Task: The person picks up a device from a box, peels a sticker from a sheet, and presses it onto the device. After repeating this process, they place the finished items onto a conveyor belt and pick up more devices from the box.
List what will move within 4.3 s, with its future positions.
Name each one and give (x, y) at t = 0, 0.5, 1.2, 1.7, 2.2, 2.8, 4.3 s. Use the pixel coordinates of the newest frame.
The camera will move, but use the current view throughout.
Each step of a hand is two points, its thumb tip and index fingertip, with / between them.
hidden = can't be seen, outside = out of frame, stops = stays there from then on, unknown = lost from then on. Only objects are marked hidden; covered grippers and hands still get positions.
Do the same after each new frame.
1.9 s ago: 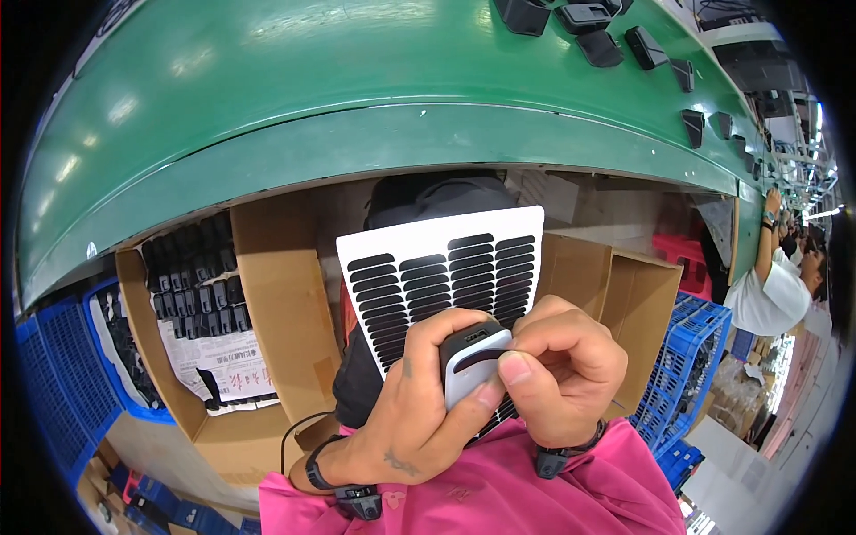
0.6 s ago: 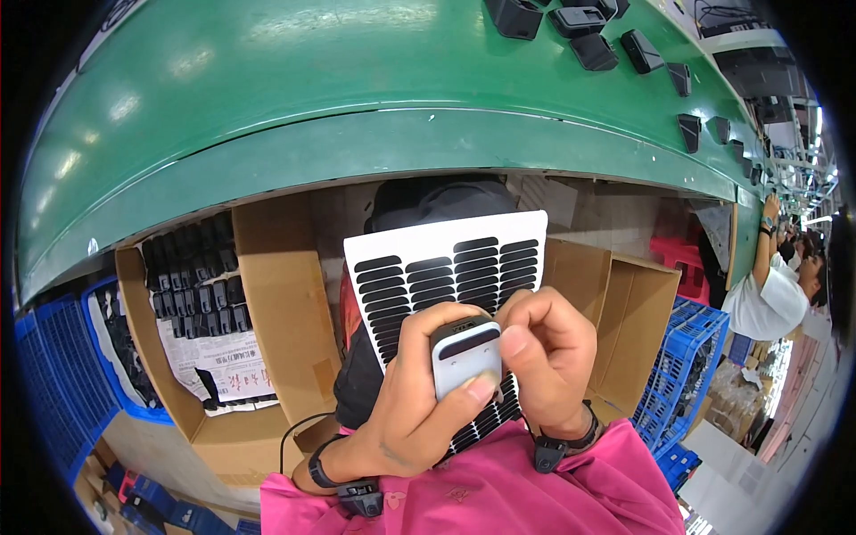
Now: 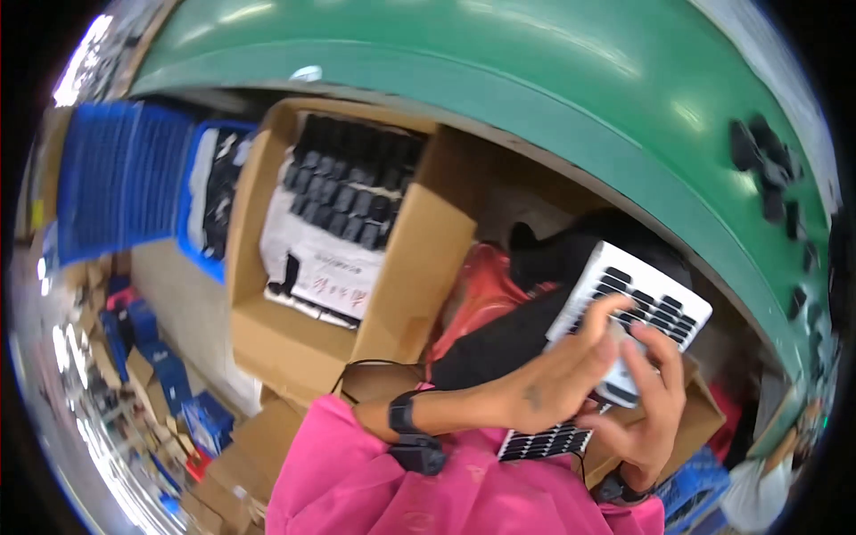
black device with grey base: (622, 372) (558, 339) (270, 221) (281, 204) stops
left hand: (616, 361)/(622, 309) (543, 367)/(573, 309) (287, 206)/(283, 214) (291, 202)/(283, 217) (325, 224)/(328, 247) (329, 226)/(332, 242) (309, 242)/(301, 234)
right hand: (586, 413)/(626, 345) (550, 372)/(565, 333) (755, 294)/(730, 283) (755, 281)/(735, 276) (756, 278)/(731, 273) (756, 279)/(735, 272) (745, 288)/(722, 290)

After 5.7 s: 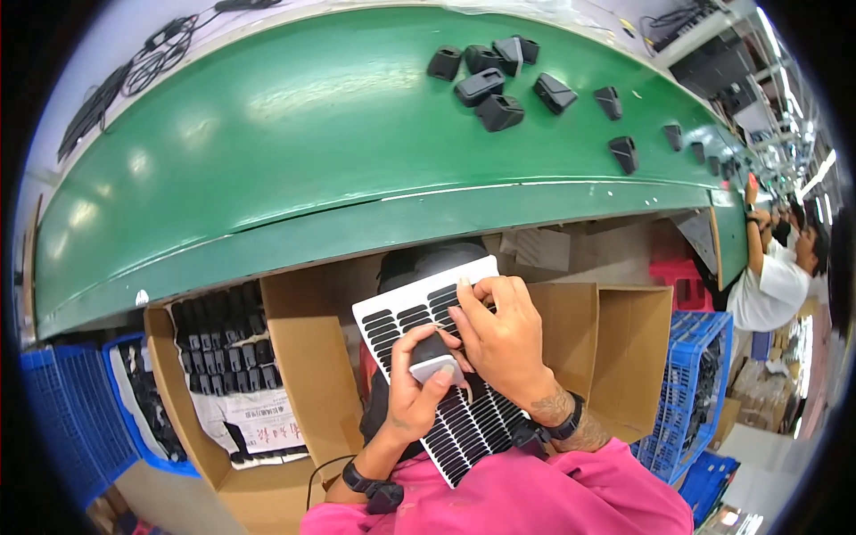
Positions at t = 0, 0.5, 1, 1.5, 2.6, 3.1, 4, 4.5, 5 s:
black device with grey base: (435, 361) (446, 365) (458, 378) (467, 373) (474, 381) (474, 382) (469, 375) stops
white sheet of black stickers: (448, 361) (445, 342) stops
black oblong sticker: hidden (509, 315) (482, 361) (478, 364) (477, 374) (475, 376) (470, 373) (466, 360) hidden
left hand: (448, 369)/(430, 322) (461, 369)/(446, 323) (437, 351)/(472, 347) (476, 387)/(470, 341) (486, 393)/(482, 351) (486, 396)/(481, 351) (462, 386)/(473, 344) (457, 371)/(467, 339) (447, 371)/(453, 332)
right hand: (461, 312)/(466, 284) (514, 319)/(520, 317) (503, 359)/(510, 354) (503, 358)/(505, 354) (502, 370)/(506, 361) (500, 372)/(506, 365) (493, 370)/(502, 364) (494, 356)/(505, 344) (466, 365)/(475, 346)

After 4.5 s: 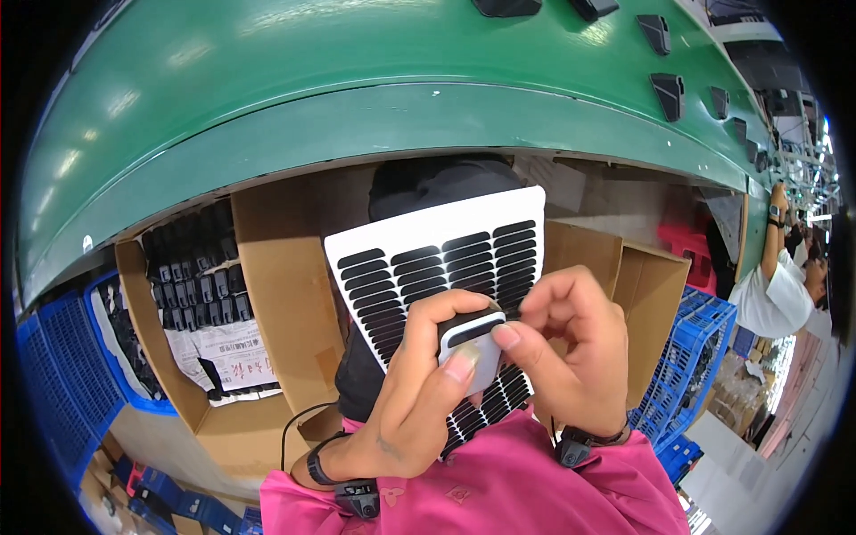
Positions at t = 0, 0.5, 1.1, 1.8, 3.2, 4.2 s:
black device with grey base: (471, 348) (469, 352) (413, 385) (364, 328) (416, 370) (442, 364)
white sheet of black stickers: (445, 294) (445, 294) (432, 332) (451, 311) (444, 305) (444, 305)
black oblong sticker: (473, 332) hidden hidden hidden hidden (445, 411)
black oblong sticker: hidden hidden hidden hidden (472, 290) (487, 358)
left hand: (463, 354)/(477, 300) (449, 354)/(458, 286) (375, 383)/(403, 318) (342, 321)/(354, 289) (424, 395)/(425, 287) (412, 367)/(457, 310)
right hand: (512, 328)/(528, 314) (474, 341)/(486, 309) (420, 297)/(405, 269) (375, 266)/(382, 245) (504, 298)/(510, 260) (516, 369)/(518, 349)

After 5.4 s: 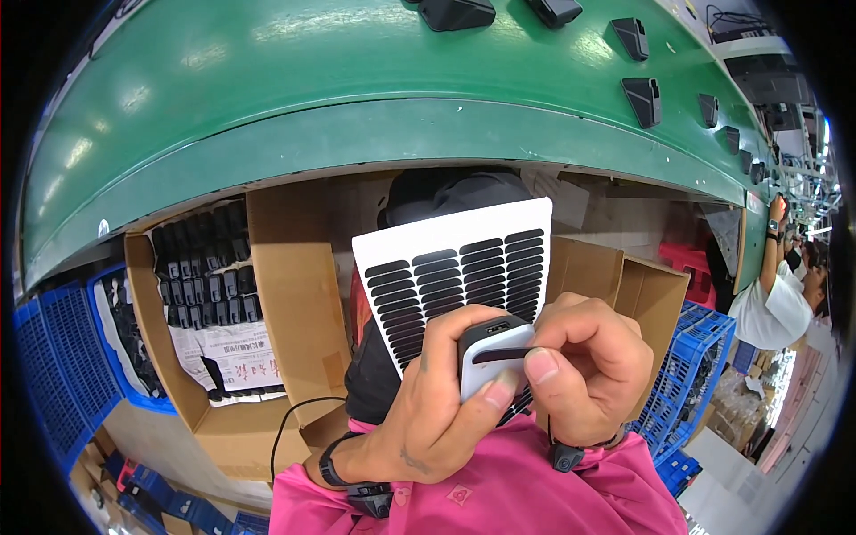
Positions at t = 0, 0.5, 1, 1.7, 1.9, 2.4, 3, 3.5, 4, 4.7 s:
black device with grey base: (494, 356) (493, 356) (498, 356) (495, 356) (489, 357) (477, 362) (469, 369) (454, 353) (451, 355) (454, 360)
black oblong sticker: (500, 354) (497, 353) (491, 353) (489, 355) (486, 356) (488, 351) (469, 336) (462, 338) (461, 342) (457, 325)
left hand: (505, 383)/(488, 306) (505, 381)/(486, 307) (500, 380)/(481, 309) (499, 377)/(474, 306) (497, 374)/(471, 305) (496, 368)/(470, 305) (472, 382)/(475, 312) (465, 362)/(443, 293) (467, 363)/(442, 298) (458, 360)/(456, 299)
right hand: (529, 354)/(541, 345) (527, 357)/(538, 344) (518, 354)/(533, 345) (509, 348)/(526, 342) (503, 346)/(521, 339) (503, 344)/(520, 336) (537, 321)/(508, 314) (495, 330)/(499, 308) (496, 338)/(507, 332) (516, 323)/(515, 333)

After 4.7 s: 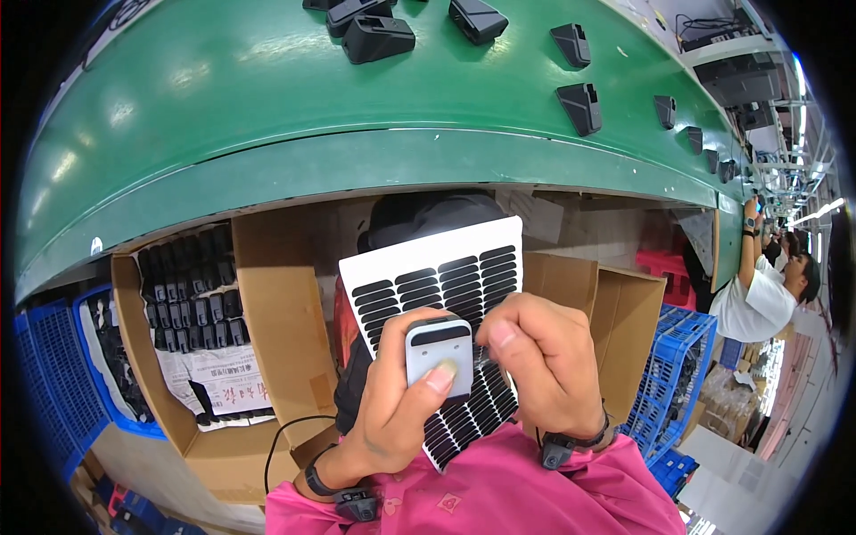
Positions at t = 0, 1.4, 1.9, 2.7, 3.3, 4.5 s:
black device with grey base: (440, 357) (175, 359) stops
black device with grey base: hidden hidden hidden (356, 445) (423, 334) (471, 357)
left hand: (443, 366)/(437, 312) (185, 364)/(172, 366) (190, 364)/(179, 369) (390, 503)/(335, 378) (448, 344)/(433, 289) (492, 376)/(474, 307)
right hand: (494, 328)/(495, 339) (617, 158)/(594, 165) (608, 184)/(578, 193) (393, 461)/(377, 436) (486, 275)/(508, 244) (512, 350)/(513, 340)

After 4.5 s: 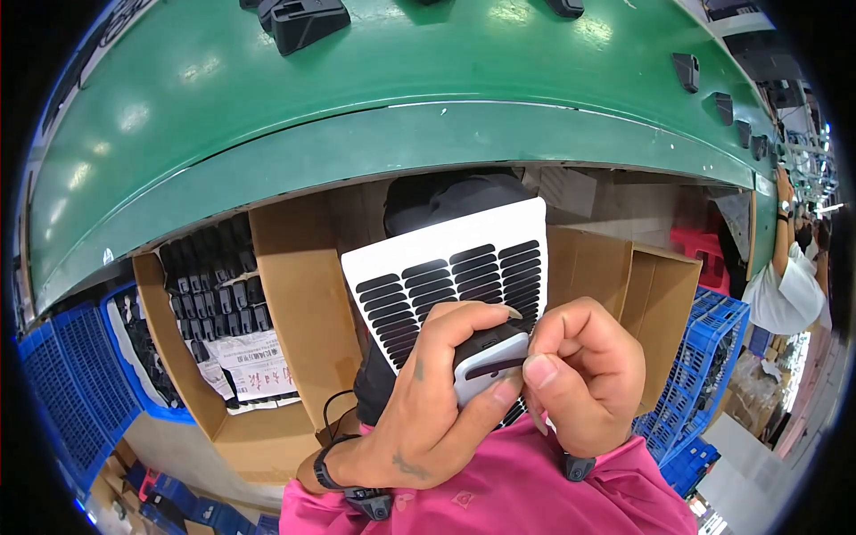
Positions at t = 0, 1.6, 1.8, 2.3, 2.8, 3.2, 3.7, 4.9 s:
black device with grey base: (488, 364) (488, 360) (490, 362) (489, 360) (456, 344) (420, 330) (451, 342) (464, 397)
white sheet of black stickers: (455, 300) (455, 300) (455, 300) (455, 300) (455, 300) (455, 300) (455, 300) (446, 331)
black oblong sticker: (494, 368) (491, 360) (492, 362) (493, 359) (443, 325) hidden hidden hidden
cluster of black devices: (308, 16) (308, 16) (308, 16) (308, 16) (308, 16) (308, 16) outside (645, 16)
left hand: (511, 384)/(494, 309) (515, 382)/(493, 309) (516, 382)/(494, 308) (513, 380)/(493, 308) (471, 355)/(455, 283) (431, 340)/(422, 273) (452, 356)/(451, 316) (467, 416)/(479, 363)
right hand: (533, 362)/(535, 348) (522, 355)/(533, 340) (526, 356)/(532, 342) (518, 349)/(533, 335) (499, 355)/(504, 334) (452, 311)/(460, 267) (264, 14)/outside (444, 290)/(440, 256)

